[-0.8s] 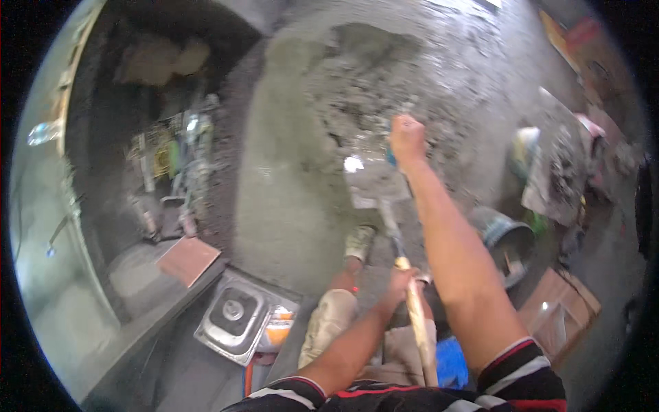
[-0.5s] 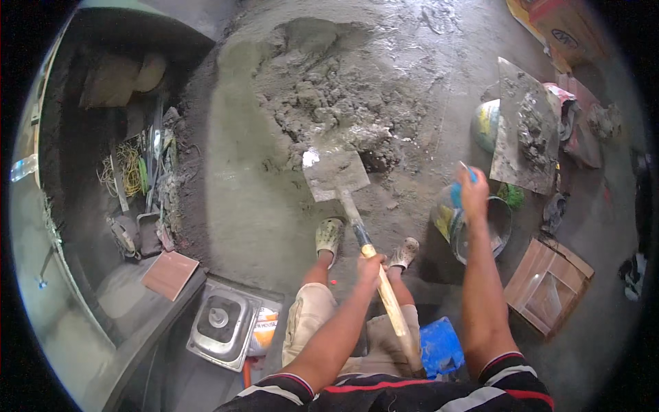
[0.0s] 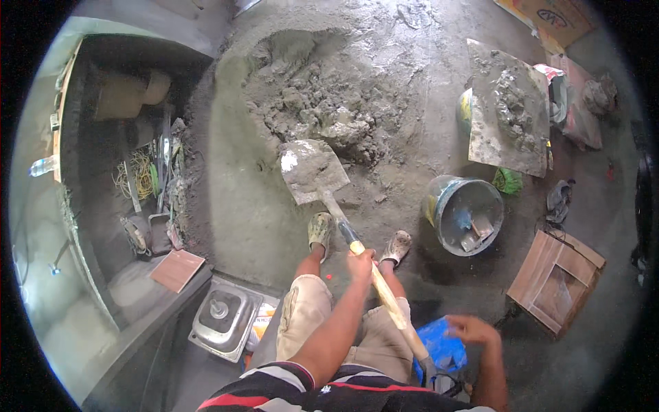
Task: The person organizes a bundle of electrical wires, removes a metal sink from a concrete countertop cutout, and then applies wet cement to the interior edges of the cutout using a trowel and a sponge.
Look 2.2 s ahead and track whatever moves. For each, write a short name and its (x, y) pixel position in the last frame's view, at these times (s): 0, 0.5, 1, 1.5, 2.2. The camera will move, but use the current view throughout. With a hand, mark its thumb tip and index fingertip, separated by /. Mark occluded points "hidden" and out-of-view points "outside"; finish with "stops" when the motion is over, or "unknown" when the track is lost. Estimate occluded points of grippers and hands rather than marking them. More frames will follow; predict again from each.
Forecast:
wooden-handled shovel: (360, 252) (396, 275) (406, 225) (390, 224) (384, 218)
left hand: (372, 249)/(365, 249) (412, 276)/(406, 274) (402, 204)/(402, 206) (364, 170)/(371, 172) (367, 163)/(363, 166)
right hand: (448, 333)/(450, 317) (454, 392)/(455, 393) (463, 339)/(458, 342) (451, 363)/(459, 363) (442, 339)/(453, 332)

